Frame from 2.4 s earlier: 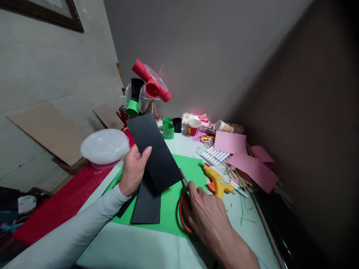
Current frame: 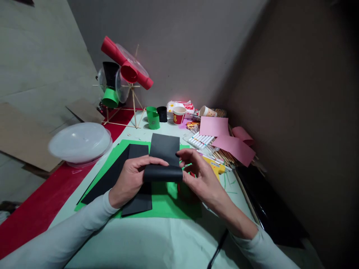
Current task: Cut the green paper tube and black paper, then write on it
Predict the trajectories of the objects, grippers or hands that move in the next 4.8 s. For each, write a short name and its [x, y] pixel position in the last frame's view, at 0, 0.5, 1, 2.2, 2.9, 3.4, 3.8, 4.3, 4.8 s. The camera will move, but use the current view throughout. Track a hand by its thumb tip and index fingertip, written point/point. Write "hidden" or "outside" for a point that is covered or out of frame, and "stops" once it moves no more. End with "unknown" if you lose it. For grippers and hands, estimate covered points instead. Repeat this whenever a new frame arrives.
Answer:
black paper strip: [164, 163] [162, 173] [165, 177] [169, 174] [168, 175] [168, 174] [165, 168] stops
left hand: [157, 168]/[168, 166] [163, 171]/[163, 171] [165, 172]/[163, 175] [164, 174]/[163, 169] [160, 158]/[163, 156] [166, 168]/[166, 170] [163, 162]/[162, 167] [164, 164]/[163, 164] [165, 164]/[156, 167]
right hand: [180, 171]/[178, 156] [174, 176]/[180, 146] [178, 177]/[173, 163] [178, 171]/[174, 175] [175, 174]/[174, 177] [171, 176]/[174, 183] [177, 163]/[174, 177] [169, 169]/[179, 173] [170, 168]/[178, 171]

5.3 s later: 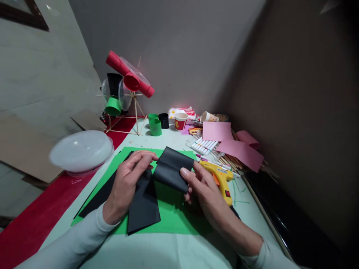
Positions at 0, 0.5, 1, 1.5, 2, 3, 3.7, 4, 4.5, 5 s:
black paper strip: [173, 170] [159, 170] [171, 175] [171, 188] [162, 203] [160, 192] [159, 196] [158, 196] [167, 193] [166, 188]
left hand: [153, 154]/[158, 159] [154, 155]/[146, 164] [162, 163]/[157, 169] [171, 174]/[161, 184] [169, 171]/[169, 163] [166, 166]/[160, 161] [159, 167]/[161, 160] [162, 162]/[163, 163] [165, 165]/[167, 173] [160, 162]/[155, 166]
right hand: [181, 168]/[185, 175] [190, 161]/[186, 162] [177, 175]/[179, 183] [189, 161]/[192, 154] [187, 172]/[175, 167] [190, 164]/[189, 165] [188, 186]/[176, 188] [190, 183]/[176, 185] [181, 179]/[174, 183] [190, 178]/[174, 169]

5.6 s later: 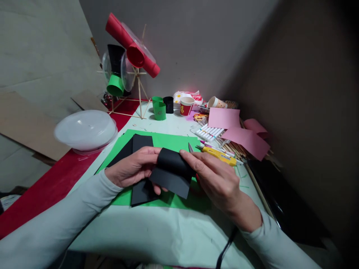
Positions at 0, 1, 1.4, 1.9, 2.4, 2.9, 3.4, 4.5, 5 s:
black paper strip: [173, 172] [176, 170] [183, 161] [193, 158] [190, 160] [167, 152] [173, 163] [168, 162] [174, 170]
flat black paper strip: [142, 188] [142, 188] [142, 188] [140, 161] [152, 184] stops
left hand: [171, 158]/[180, 161] [173, 161]/[173, 164] [165, 144]/[170, 147] [213, 163]/[200, 148] [219, 165]/[220, 163] [182, 161]/[177, 159] [159, 167]/[168, 164] [162, 163]/[169, 163] [161, 171]/[171, 173]
right hand: [198, 165]/[183, 154] [188, 172]/[172, 159] [181, 162]/[178, 168] [193, 161]/[187, 157] [187, 159]/[172, 162] [194, 150]/[189, 154] [191, 153]/[190, 154] [179, 171]/[170, 171] [187, 161]/[178, 164]

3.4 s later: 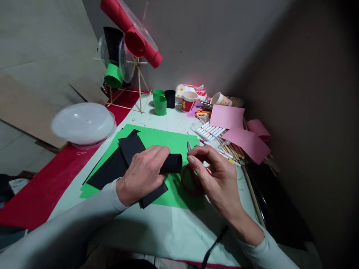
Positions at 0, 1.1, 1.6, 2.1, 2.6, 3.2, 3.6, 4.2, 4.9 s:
black paper strip: [170, 164] [165, 164] [171, 171] [182, 153] [173, 164] [176, 162] [173, 164] [168, 163] [180, 166]
left hand: [157, 167]/[165, 165] [159, 164]/[166, 164] [159, 170]/[168, 173] [162, 150]/[168, 137] [162, 150]/[167, 151] [164, 159]/[162, 165] [168, 164]/[167, 164] [168, 159]/[164, 160] [168, 162]/[170, 161]
right hand: [188, 157]/[187, 158] [174, 176]/[166, 175] [184, 164]/[175, 165] [200, 156]/[189, 157] [192, 164]/[186, 173] [185, 161]/[184, 175] [185, 157]/[186, 180] [182, 165]/[189, 178] [184, 162]/[183, 173]

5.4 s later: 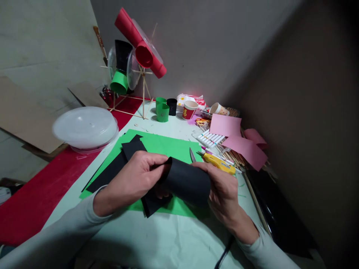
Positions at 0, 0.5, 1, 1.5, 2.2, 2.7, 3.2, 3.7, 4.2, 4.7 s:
black paper strip: [185, 182] [171, 159] [177, 172] [182, 187] [185, 168] [187, 166] [188, 167] [189, 166] [188, 164] [176, 179]
left hand: [173, 171]/[173, 182] [174, 160]/[174, 165] [182, 172]/[180, 166] [175, 170]/[183, 168] [183, 168]/[184, 152] [177, 163]/[174, 144] [178, 164]/[172, 164] [186, 168]/[176, 170] [190, 171]/[184, 163] [176, 155]/[172, 157]
right hand: [201, 175]/[189, 172] [207, 159]/[196, 161] [193, 170]/[187, 170] [211, 180]/[195, 176] [203, 160]/[199, 153] [206, 161]/[197, 167] [202, 159]/[196, 162] [207, 154]/[200, 162] [206, 153]/[201, 163] [194, 163]/[189, 172]

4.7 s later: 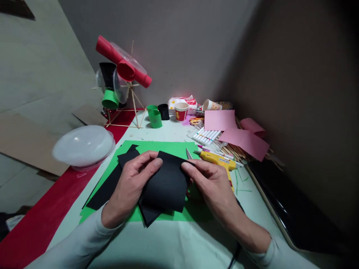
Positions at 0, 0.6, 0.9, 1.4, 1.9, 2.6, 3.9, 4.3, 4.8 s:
black paper strip: [166, 182] [163, 187] [166, 187] [166, 187] [169, 180] [137, 170] [135, 182] stops
red-handled scissors: [189, 155] [189, 155] [189, 155] [189, 155] [189, 155] [189, 155] [183, 183] [184, 185] [182, 187]
left hand: [163, 159]/[161, 161] [157, 158]/[158, 149] [160, 161]/[162, 151] [159, 162]/[163, 154] [167, 160]/[162, 162] [141, 152]/[138, 155] [141, 162]/[136, 167] [142, 161]/[141, 165] [143, 163]/[142, 165]
right hand: [181, 163]/[179, 174] [179, 170]/[173, 160] [183, 169]/[175, 153] [185, 166]/[175, 159] [187, 163]/[179, 155] [199, 171]/[203, 172] [174, 204]/[178, 187] [174, 203]/[180, 187] [170, 206]/[177, 189]

